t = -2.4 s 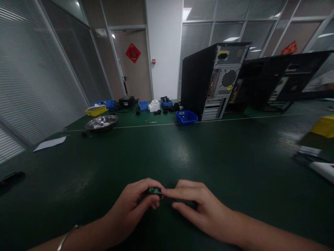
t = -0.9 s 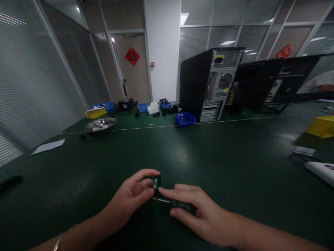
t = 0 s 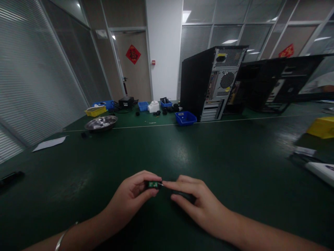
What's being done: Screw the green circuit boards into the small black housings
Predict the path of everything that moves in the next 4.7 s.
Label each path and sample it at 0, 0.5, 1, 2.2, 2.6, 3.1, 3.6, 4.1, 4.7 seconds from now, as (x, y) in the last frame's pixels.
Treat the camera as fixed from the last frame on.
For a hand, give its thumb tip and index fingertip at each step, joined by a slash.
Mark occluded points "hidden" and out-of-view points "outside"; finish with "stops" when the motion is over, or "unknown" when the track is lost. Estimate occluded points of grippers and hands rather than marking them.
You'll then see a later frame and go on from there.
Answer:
small black housing: (154, 185) (156, 186) (155, 185) (154, 196) (153, 187) (151, 184) (164, 194) (164, 196) (164, 200)
small green circuit board: (153, 185) (154, 185) (154, 183) hidden (166, 205) (166, 205) (166, 203) (165, 205) hidden
left hand: (157, 191)/(163, 183) (156, 188)/(163, 183) (157, 188)/(161, 182) (158, 200)/(169, 195) (156, 184)/(160, 177) (153, 177)/(157, 173) (165, 199)/(170, 189) (167, 207)/(172, 191) (168, 209)/(174, 191)
right hand: (172, 197)/(160, 182) (171, 197)/(160, 182) (170, 198)/(159, 182) (172, 198)/(163, 189) (172, 204)/(164, 193) (173, 203)/(169, 204) (168, 204)/(166, 199) (168, 204)/(168, 204) (169, 204)/(170, 204)

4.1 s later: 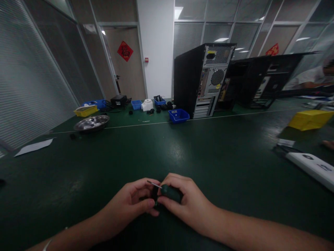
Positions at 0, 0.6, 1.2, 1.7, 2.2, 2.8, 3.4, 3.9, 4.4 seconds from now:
green-handled screwdriver: (168, 191) (166, 193) (172, 185) (173, 183) (171, 188) (171, 194) (171, 194) (170, 193) (167, 199)
small black housing: (154, 193) (155, 197) (81, 148) (104, 145) (142, 181) (144, 188) (144, 186) (145, 184) (148, 183)
small green circuit board: (156, 202) hidden hidden hidden (141, 180) (142, 187) (143, 186) (142, 184) (146, 184)
left hand: (158, 204)/(163, 187) (159, 205)/(165, 187) (82, 141)/(84, 141) (104, 146)/(109, 141) (145, 184)/(150, 182) (147, 192)/(153, 190) (150, 190)/(154, 188) (149, 190)/(156, 181) (147, 190)/(155, 171)
right hand: (159, 201)/(159, 200) (160, 201)/(161, 201) (165, 191)/(162, 192) (164, 190)/(161, 190) (165, 191)/(153, 177) (163, 197)/(150, 184) (164, 198)/(150, 185) (165, 198)/(152, 186) (165, 207)/(149, 190)

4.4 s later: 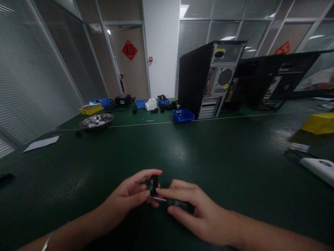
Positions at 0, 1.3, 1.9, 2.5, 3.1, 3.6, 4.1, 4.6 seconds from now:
green-handled screwdriver: (174, 203) (177, 196) (176, 200) (179, 186) (175, 190) (173, 195) stops
small black housing: (154, 185) (150, 187) (150, 190) (150, 203) (150, 210) (153, 200) stops
small green circuit board: (151, 186) (148, 186) (150, 189) (158, 193) (166, 197) hidden hidden hidden
left hand: (153, 192)/(161, 173) (153, 189)/(160, 187) (157, 194)/(156, 189) (155, 209)/(162, 207) (161, 245)/(151, 206) (158, 216)/(158, 195) (161, 215)/(161, 198) (160, 215)/(161, 196)
right hand: (171, 211)/(155, 192) (169, 200)/(157, 190) (169, 205)/(157, 194) (173, 189)/(163, 180) (168, 205)/(169, 191) (170, 200)/(172, 191) (175, 198)/(168, 192) (176, 199)/(167, 192)

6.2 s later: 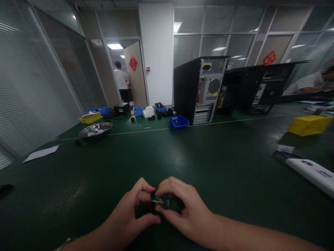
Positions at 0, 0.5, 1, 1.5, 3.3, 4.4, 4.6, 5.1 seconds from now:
small black housing: (153, 202) (153, 203) (152, 201) (152, 203) hidden (144, 198) stops
small green circuit board: (158, 199) (156, 202) (157, 199) (156, 201) hidden (142, 198) (143, 200) (143, 197)
right hand: (159, 211)/(155, 200) (159, 215)/(155, 205) (160, 213)/(155, 195) (159, 215)/(153, 204) (163, 205)/(157, 198) (164, 208)/(150, 197) stops

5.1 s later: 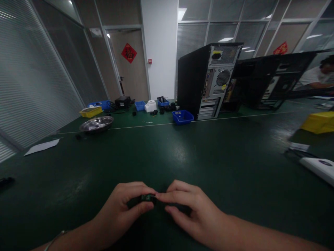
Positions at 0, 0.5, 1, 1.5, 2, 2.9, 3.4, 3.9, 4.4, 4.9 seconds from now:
green-handled screwdriver: (175, 205) (176, 207) (177, 200) (176, 205) (176, 197) (174, 198) (174, 200) (176, 202) (176, 197) (177, 194)
small black housing: (148, 198) (149, 198) (149, 193) (152, 186) (153, 187) (151, 190) (151, 194) (154, 195) (149, 188) (150, 208)
small green circuit board: (147, 197) (147, 198) (148, 193) (149, 186) (151, 188) (149, 190) (149, 192) (150, 193) (143, 184) (161, 226)
left hand: (155, 203)/(160, 200) (156, 205)/(161, 202) (155, 202)/(161, 195) (153, 195)/(157, 179) (153, 191)/(158, 174) (152, 192)/(160, 190) (153, 194)/(160, 191) (153, 191)/(160, 192) (149, 187)/(153, 187) (156, 219)/(158, 212)
right hand: (169, 211)/(153, 199) (169, 215)/(153, 203) (170, 209)/(157, 193) (170, 214)/(155, 194) (171, 204)/(158, 188) (171, 204)/(157, 191) (171, 206)/(156, 194) (171, 207)/(155, 195) (172, 202)/(158, 189) (172, 197)/(159, 186)

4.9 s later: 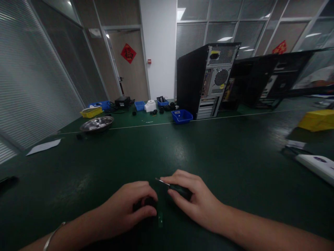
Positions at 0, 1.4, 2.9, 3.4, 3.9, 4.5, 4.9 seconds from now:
green-handled screwdriver: (176, 189) (171, 196) (174, 188) (173, 188) (172, 191) (177, 192) (177, 188)
small black housing: (150, 203) (157, 199) (159, 199) (161, 199) (161, 196) (105, 145) (107, 144)
small green circuit board: (160, 220) hidden (164, 200) (163, 201) hidden hidden hidden
left hand: (156, 213)/(158, 207) (163, 218)/(162, 196) (163, 217)/(166, 191) (168, 217)/(167, 194) (167, 206)/(167, 197) (109, 147)/(111, 143) (110, 147)/(113, 143)
right hand: (171, 192)/(158, 182) (164, 203)/(163, 195) (164, 197)/(165, 198) (164, 194)/(166, 197) (166, 198)/(164, 197) (169, 198)/(164, 194) (169, 195)/(164, 190)

